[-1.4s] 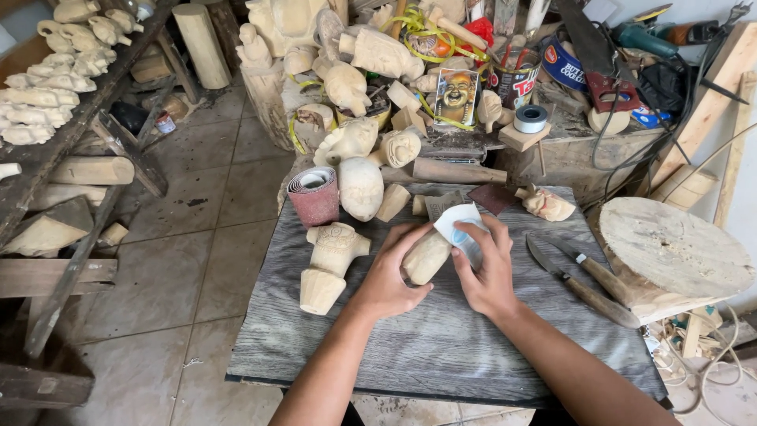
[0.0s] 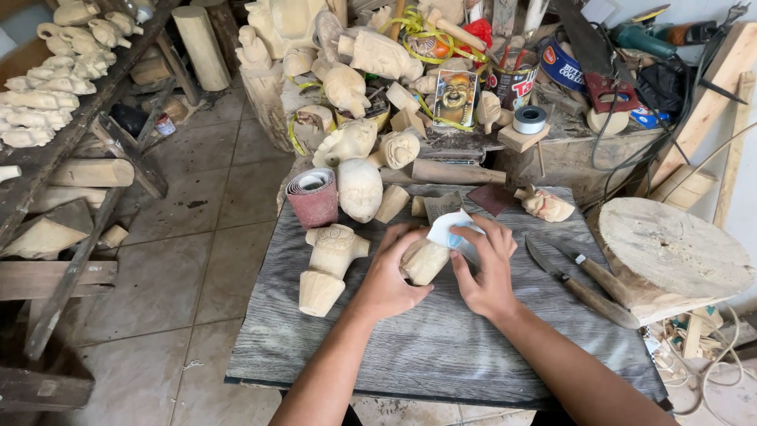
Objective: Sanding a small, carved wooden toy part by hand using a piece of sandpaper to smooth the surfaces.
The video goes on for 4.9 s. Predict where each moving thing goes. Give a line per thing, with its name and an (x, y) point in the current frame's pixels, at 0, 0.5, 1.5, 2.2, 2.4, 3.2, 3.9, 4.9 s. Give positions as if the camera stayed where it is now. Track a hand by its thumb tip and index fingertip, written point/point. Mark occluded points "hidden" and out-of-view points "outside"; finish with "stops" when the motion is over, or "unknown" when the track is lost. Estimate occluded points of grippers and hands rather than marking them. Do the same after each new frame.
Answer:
white sandpaper piece with blue logo: (455, 233) (458, 229) (446, 242) (448, 251) (457, 243) (441, 256) (448, 250) (458, 243)
left hand: (428, 289)/(429, 232) (426, 289)/(430, 232) (420, 284)/(425, 230) (427, 280)/(436, 233) (423, 273)/(438, 232) (428, 280)/(434, 243) (425, 277)/(431, 240) (418, 264)/(422, 231)
right hand: (456, 253)/(452, 231) (459, 249)/(456, 229) (440, 256)/(443, 247) (442, 265)/(448, 252) (448, 258)/(457, 241) (437, 270)/(437, 256) (444, 264)/(442, 246) (451, 254)/(455, 239)

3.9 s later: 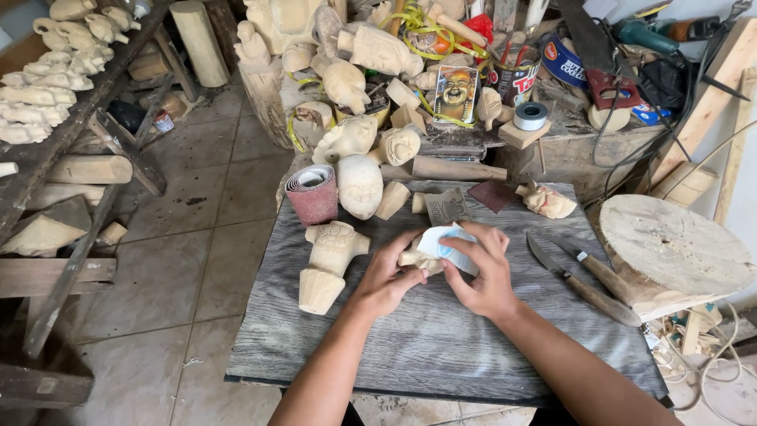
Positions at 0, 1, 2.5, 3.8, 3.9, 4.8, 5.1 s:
small carved wooden toy part: (425, 254) (424, 245) (428, 233) (426, 240) stops
white sandpaper piece with blue logo: (448, 246) (459, 239) (442, 244) (449, 231) (447, 233) (448, 232) (441, 241)
left hand: (425, 273)/(431, 236) (419, 261)/(423, 227) (426, 264)/(416, 233) stops
right hand: (444, 260)/(442, 242) (452, 250)/(456, 235) (437, 258)/(446, 232) (444, 252)/(457, 222) (442, 254)/(454, 224) (443, 252)/(457, 222) (439, 260)/(448, 229)

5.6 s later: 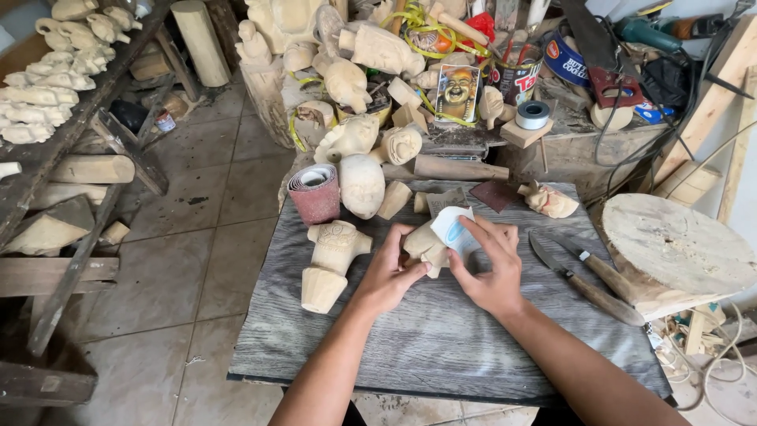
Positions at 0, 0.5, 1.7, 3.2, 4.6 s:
white sandpaper piece with blue logo: (455, 230) (444, 241) (441, 241) (444, 239) (456, 228)
right hand: (451, 249)/(463, 220) (440, 259)/(448, 231) (438, 259)/(446, 229) (440, 255)/(450, 225) (449, 246)/(463, 216)

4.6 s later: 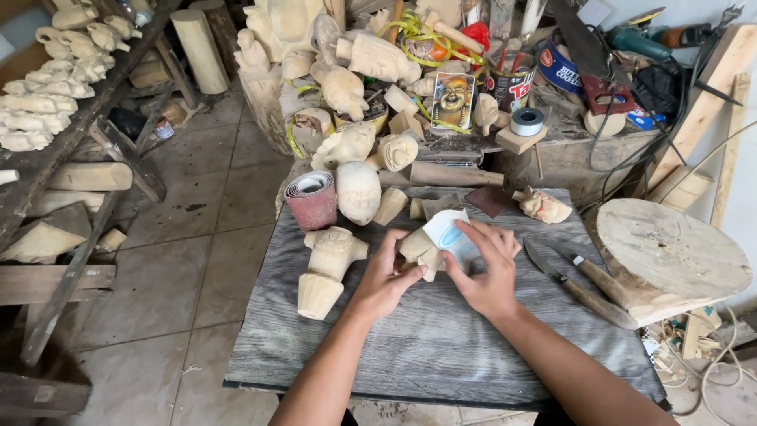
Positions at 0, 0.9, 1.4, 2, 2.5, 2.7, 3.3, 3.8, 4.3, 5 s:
white sandpaper piece with blue logo: (451, 234) (451, 236) (440, 249) (448, 237) (449, 237) (437, 247) (451, 235) (449, 237) (450, 236) (439, 247)
right hand: (444, 252)/(458, 222) (446, 254)/(460, 224) (435, 269)/(447, 236) (441, 255)/(454, 224) (443, 254)/(457, 224) (432, 267)/(442, 236) (444, 251)/(459, 223) (442, 254)/(456, 223) (444, 253)/(457, 223) (433, 266)/(444, 235)

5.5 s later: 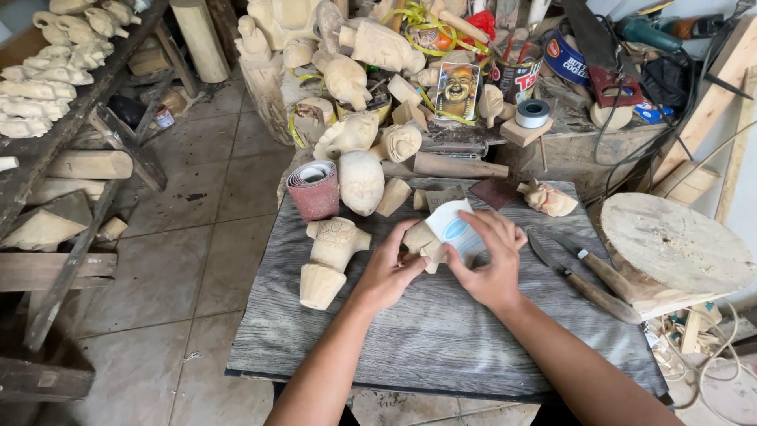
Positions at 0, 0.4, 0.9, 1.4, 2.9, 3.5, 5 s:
white sandpaper piece with blue logo: (454, 227) (444, 236) (450, 229) (453, 226) (457, 224) (441, 238) (447, 233)
right hand: (446, 247)/(460, 215) (437, 254)/(448, 222) (442, 248)/(456, 216) (446, 243)/(460, 214) (450, 245)/(464, 209) (434, 260)/(446, 224) (441, 251)/(452, 217)

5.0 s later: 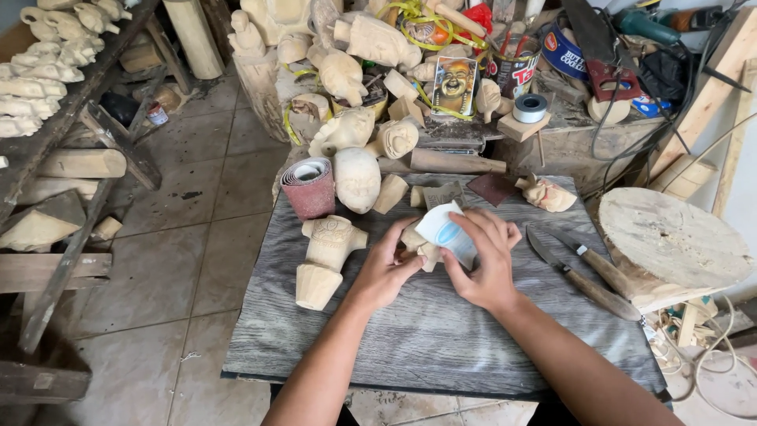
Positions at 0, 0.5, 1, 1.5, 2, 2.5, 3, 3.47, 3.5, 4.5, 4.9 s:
white sandpaper piece with blue logo: (446, 231) (447, 227) (452, 225) (460, 220) (454, 222) (453, 223) (450, 227) (450, 226) (449, 228) (447, 230) (437, 242)
left hand: (423, 261)/(420, 221) (422, 258)/(420, 223) (421, 258)/(419, 222) (423, 257)/(420, 221) (422, 257)/(419, 222) (423, 256)/(419, 221) (423, 256)/(419, 219) (419, 259)/(424, 216) (417, 260)/(426, 218) (435, 275)/(422, 224) (432, 275)/(420, 224)
right hand: (440, 249)/(451, 214) (441, 248)/(450, 214) (448, 246)/(457, 211) (454, 239)/(466, 204) (448, 242)/(461, 208) (447, 241)/(459, 206) (446, 246)/(456, 211) (444, 247)/(457, 209) (443, 248)/(456, 211) (440, 250)/(451, 215) (433, 259)/(440, 226)

